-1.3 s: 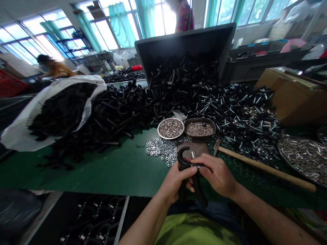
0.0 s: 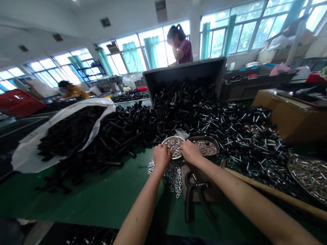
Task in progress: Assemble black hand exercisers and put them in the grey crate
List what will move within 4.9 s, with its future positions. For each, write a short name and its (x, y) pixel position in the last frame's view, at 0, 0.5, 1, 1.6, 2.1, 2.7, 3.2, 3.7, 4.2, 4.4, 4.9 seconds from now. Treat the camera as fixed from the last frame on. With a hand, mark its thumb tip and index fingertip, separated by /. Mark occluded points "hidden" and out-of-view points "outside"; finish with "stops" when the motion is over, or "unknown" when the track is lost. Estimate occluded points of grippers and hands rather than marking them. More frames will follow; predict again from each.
wooden-handled hammer: (271, 191) (271, 191) (271, 191) (271, 191) (271, 191) (275, 195) (267, 201) (270, 196) stops
black hooked handle: (189, 195) (189, 195) (189, 195) (189, 195) (188, 197) (189, 189) (196, 191) (203, 193) stops
left hand: (170, 150)/(169, 149) (169, 145)/(169, 145) (177, 153)/(176, 158) (185, 181)/(184, 187) (194, 181)/(192, 184) (188, 198)/(194, 182) (194, 194)/(195, 184) (206, 201)/(204, 191) (200, 151)/(200, 151) (204, 151)/(202, 150) (197, 147)/(199, 147)
right hand: (181, 151)/(182, 152) (178, 146)/(179, 147) (181, 145)/(179, 144) (194, 169)/(195, 171) (201, 171)/(197, 168) (234, 173)/(232, 172) (234, 185)/(226, 174) (216, 155)/(215, 155) (209, 148)/(209, 149) (210, 145)/(209, 145) (205, 166)/(203, 166)

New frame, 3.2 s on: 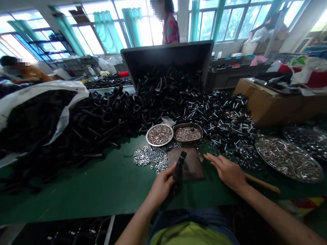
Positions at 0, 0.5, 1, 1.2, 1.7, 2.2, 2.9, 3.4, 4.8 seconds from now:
wooden-handled hammer: (238, 173) (240, 169) (240, 169) (240, 169) (240, 169) (240, 169) (240, 169) (231, 163) (223, 177)
black hooked handle: (181, 173) (187, 173) stops
left hand: (178, 176)/(180, 167) (189, 180)/(188, 171) (186, 137)/(185, 137) (189, 137)/(188, 136) (183, 134)/(184, 134) (168, 160)/(167, 160) (182, 166)/(183, 165) (182, 165)/(182, 164) (179, 174)/(176, 174)
right hand: (214, 164)/(208, 155) (200, 139)/(199, 140) (193, 134)/(194, 135) (195, 131)/(194, 132) (189, 150)/(188, 150) (185, 155)/(184, 156) (209, 156)/(208, 153) (211, 154)/(207, 150) (202, 172)/(197, 165)

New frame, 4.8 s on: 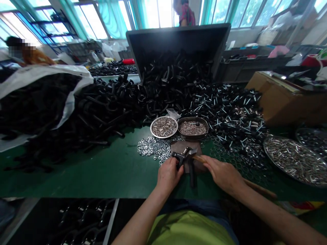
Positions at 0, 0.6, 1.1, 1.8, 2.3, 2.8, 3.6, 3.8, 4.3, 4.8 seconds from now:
wooden-handled hammer: (230, 174) (249, 173) (251, 167) (249, 171) stops
black hand exerciser with spring: (185, 163) (117, 162) stops
black hooked handle: (192, 167) (126, 164) hidden hidden hidden hidden hidden hidden hidden hidden
black hand exerciser with spring: hidden hidden hidden (140, 142) (152, 160) (159, 162) (177, 178) (183, 178) (183, 180) (178, 174)
small metal spring: hidden hidden hidden hidden (221, 135) (193, 163) (190, 159) (190, 157) (191, 164) (183, 155)
left hand: (182, 166)/(179, 166) (114, 164)/(112, 168) (150, 111)/(155, 110) (139, 142)/(142, 138) (149, 162)/(152, 161) (166, 161)/(165, 157) (187, 169)/(185, 169) (192, 173)/(189, 169) (196, 178)/(191, 180) (178, 156)/(187, 166)
right hand: (205, 166)/(200, 159) (224, 164)/(222, 158) (224, 165)/(221, 158) (226, 121)/(227, 121) (224, 133)/(223, 133) (191, 164)/(191, 161) (188, 162)/(188, 158) (188, 161)/(187, 156) (194, 154)/(193, 156) (197, 147)/(196, 149)

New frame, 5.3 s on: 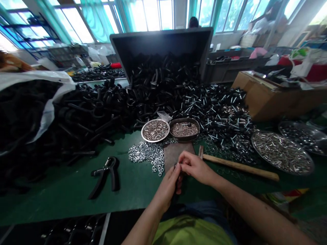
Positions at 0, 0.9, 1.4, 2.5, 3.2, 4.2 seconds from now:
black hand exerciser with spring: (177, 178) (170, 177) (172, 174) (164, 172) (174, 166) (174, 165)
small metal spring: hidden hidden (166, 158) (158, 156) hidden hidden
adjusting screw with black knob: hidden (195, 142) (172, 167) (170, 165) hidden hidden
left hand: (179, 164)/(184, 174) (165, 161)/(167, 166) (169, 164)/(172, 169) (162, 162)/(164, 164) (179, 173)/(173, 161) (179, 174)/(173, 161)
right hand: (179, 168)/(179, 166) (200, 143)/(196, 140) (175, 162)/(177, 167) (171, 166)/(169, 159) (160, 131)/(159, 133) (176, 154)/(173, 154)

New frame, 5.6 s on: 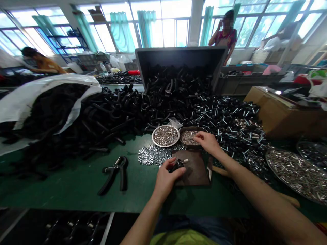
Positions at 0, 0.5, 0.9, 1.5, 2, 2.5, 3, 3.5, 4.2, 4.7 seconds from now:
wooden-handled hammer: (248, 184) (248, 184) (248, 184) (249, 183) (230, 181) (231, 186) (255, 181) stops
black hand exerciser with spring: (177, 166) (177, 176) (181, 168) (184, 174) (184, 174) (184, 174) (194, 173) (195, 179) (192, 194) (191, 196)
black hooked handle: hidden hidden hidden hidden hidden hidden hidden (100, 159) (174, 178) (179, 181)
left hand: (183, 169)/(176, 159) (170, 162)/(175, 165) (181, 166)/(181, 162) (188, 186)/(183, 170) (189, 186)/(183, 170) (189, 186)/(183, 170) (201, 180)/(193, 166) (100, 142)/(97, 143) (194, 188)/(184, 176) (198, 185)/(189, 171)
right hand: (194, 139)/(194, 141) (184, 164)/(184, 167) (187, 166)/(187, 166) (222, 175)/(226, 173) (212, 169)/(204, 162) (210, 173)/(205, 166) (195, 171)/(190, 163) (193, 165)/(192, 166) (194, 172)/(189, 175) (199, 186)/(194, 181)

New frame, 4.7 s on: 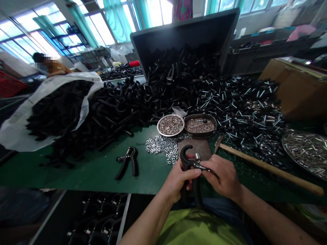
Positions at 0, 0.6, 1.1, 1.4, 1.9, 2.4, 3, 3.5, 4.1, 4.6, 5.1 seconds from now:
wooden-handled hammer: (267, 167) (267, 167) (267, 167) (267, 167) (267, 167) (267, 167) (267, 167) (268, 165) (242, 172) (265, 160) (262, 159)
black hand exerciser with spring: (197, 180) (194, 177) (196, 175) (193, 165) (193, 165) (193, 165) (193, 165) (196, 165) (195, 165) (189, 159) (192, 160)
black hooked handle: (184, 167) (182, 172) (188, 172) (184, 167) (184, 167) (184, 167) (184, 167) (187, 167) (186, 165) (196, 165) (199, 165)
left hand: (202, 171)/(194, 157) (198, 180)/(183, 154) (202, 178)/(192, 153) (178, 138)/(177, 134) (167, 128)/(166, 128) (165, 125)/(163, 127) (189, 155)/(188, 156) (191, 159)/(193, 162) (189, 165)/(189, 156) (196, 164)/(196, 159) (191, 138)/(191, 137)
right hand: (203, 171)/(199, 166) (190, 164)/(195, 169) (194, 160)/(194, 161) (190, 141)/(193, 143) (173, 124)/(171, 125) (195, 143)/(192, 143) (205, 148)/(200, 143) (231, 149)/(229, 144) (216, 161)/(208, 150) (225, 142)/(223, 139) (207, 128)/(207, 127)

